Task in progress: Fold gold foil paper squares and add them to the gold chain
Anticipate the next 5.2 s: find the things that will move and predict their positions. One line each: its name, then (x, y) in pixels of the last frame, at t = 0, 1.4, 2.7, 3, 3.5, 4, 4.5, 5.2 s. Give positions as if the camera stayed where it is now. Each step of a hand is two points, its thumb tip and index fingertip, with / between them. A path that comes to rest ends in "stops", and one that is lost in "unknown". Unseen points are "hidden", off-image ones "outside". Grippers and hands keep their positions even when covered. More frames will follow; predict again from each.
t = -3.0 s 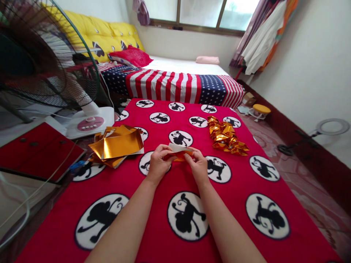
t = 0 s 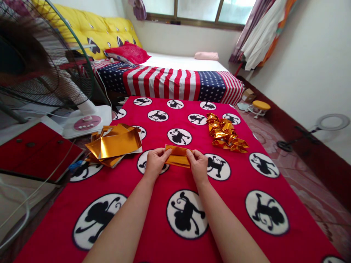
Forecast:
gold foil paper square: (178, 156) (175, 158) (172, 158) (176, 159) (172, 159) (170, 157) (169, 156) (175, 158)
left hand: (172, 150)/(172, 153) (169, 154)/(166, 154) (166, 163)/(168, 156) unknown
right hand: (188, 150)/(189, 159) (182, 154)/(183, 154) (170, 159)/(176, 145) (148, 160)/(165, 144) (171, 171)/(180, 154) (177, 171)/(177, 155) (174, 171)/(176, 155) (175, 170)/(180, 154)

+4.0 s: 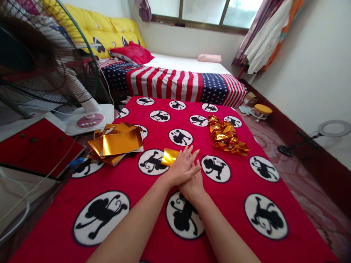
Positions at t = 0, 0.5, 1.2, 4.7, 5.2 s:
left hand: (201, 167)/(200, 151) (194, 166)/(193, 151) (174, 160)/(174, 148) unknown

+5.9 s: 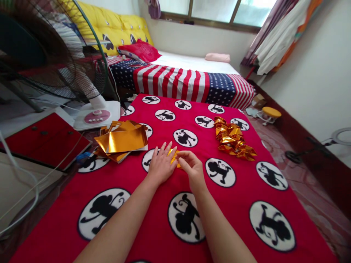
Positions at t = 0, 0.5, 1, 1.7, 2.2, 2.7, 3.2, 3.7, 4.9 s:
gold foil paper square: (175, 157) (180, 156) (180, 156) (180, 156) (180, 156) (181, 160) (181, 160) (180, 154) (183, 155)
right hand: (179, 158)/(178, 155) (179, 158)/(177, 159) (178, 159)/(177, 160) (179, 159)/(176, 160) (179, 159)/(176, 160) (191, 157)/(194, 148) (190, 157)/(193, 150) (191, 156)/(193, 152) (196, 155)/(198, 149)

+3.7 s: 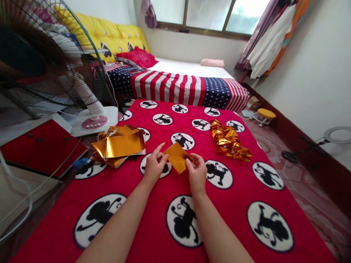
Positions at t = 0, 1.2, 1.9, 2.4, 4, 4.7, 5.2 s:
gold foil paper square: (177, 157) (181, 158) (181, 157) (179, 153) (181, 160) (175, 176) (174, 174)
left hand: (168, 155)/(165, 143) (172, 160)/(170, 160) (170, 159)/(169, 159) (169, 157)/(165, 143) (171, 168)/(175, 168) (165, 187)/(172, 189) (168, 187)/(169, 188)
right hand: (188, 159)/(190, 155) (193, 157)/(194, 152) (192, 158)/(193, 155) (190, 157)/(190, 157) outside (189, 193)/(182, 191) (186, 186)/(183, 188)

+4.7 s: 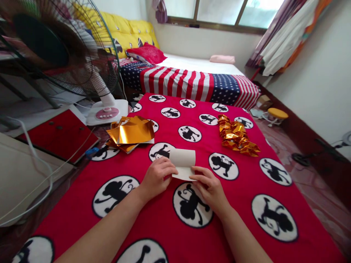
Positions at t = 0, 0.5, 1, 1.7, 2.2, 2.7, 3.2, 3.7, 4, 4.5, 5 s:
left hand: (172, 172)/(179, 174) (176, 173)/(176, 174) (174, 169)/(170, 174) (171, 169)/(169, 174) (171, 170)/(168, 174) (170, 170)/(168, 169) (172, 169)/(174, 170) (179, 171)/(173, 171) (174, 167)/(172, 170) (175, 170)/(173, 170) (184, 174)/(188, 167)
right hand: (195, 179)/(188, 177) (192, 173)/(189, 175) (194, 170)/(195, 174) (194, 171)/(195, 174) (195, 170)/(195, 174) (195, 170)/(196, 174) (196, 171)/(196, 171) (196, 170)/(194, 171) (165, 183)/(172, 161) (166, 193)/(179, 166) (180, 193)/(186, 169)

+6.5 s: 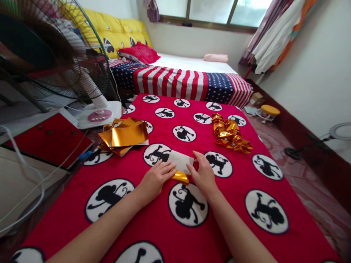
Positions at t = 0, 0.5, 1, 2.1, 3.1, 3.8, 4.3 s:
left hand: (166, 176)/(179, 172) (172, 169)/(174, 166) (171, 169)/(174, 165) (164, 151)/(171, 148) (170, 156)/(169, 148) (169, 154)/(168, 151) (172, 155)/(169, 154)
right hand: (191, 163)/(193, 152) (190, 161)/(191, 156) (175, 178)/(177, 178) (195, 160)/(193, 164) (191, 161)/(195, 151) (196, 161)/(192, 156) (196, 162)/(193, 158)

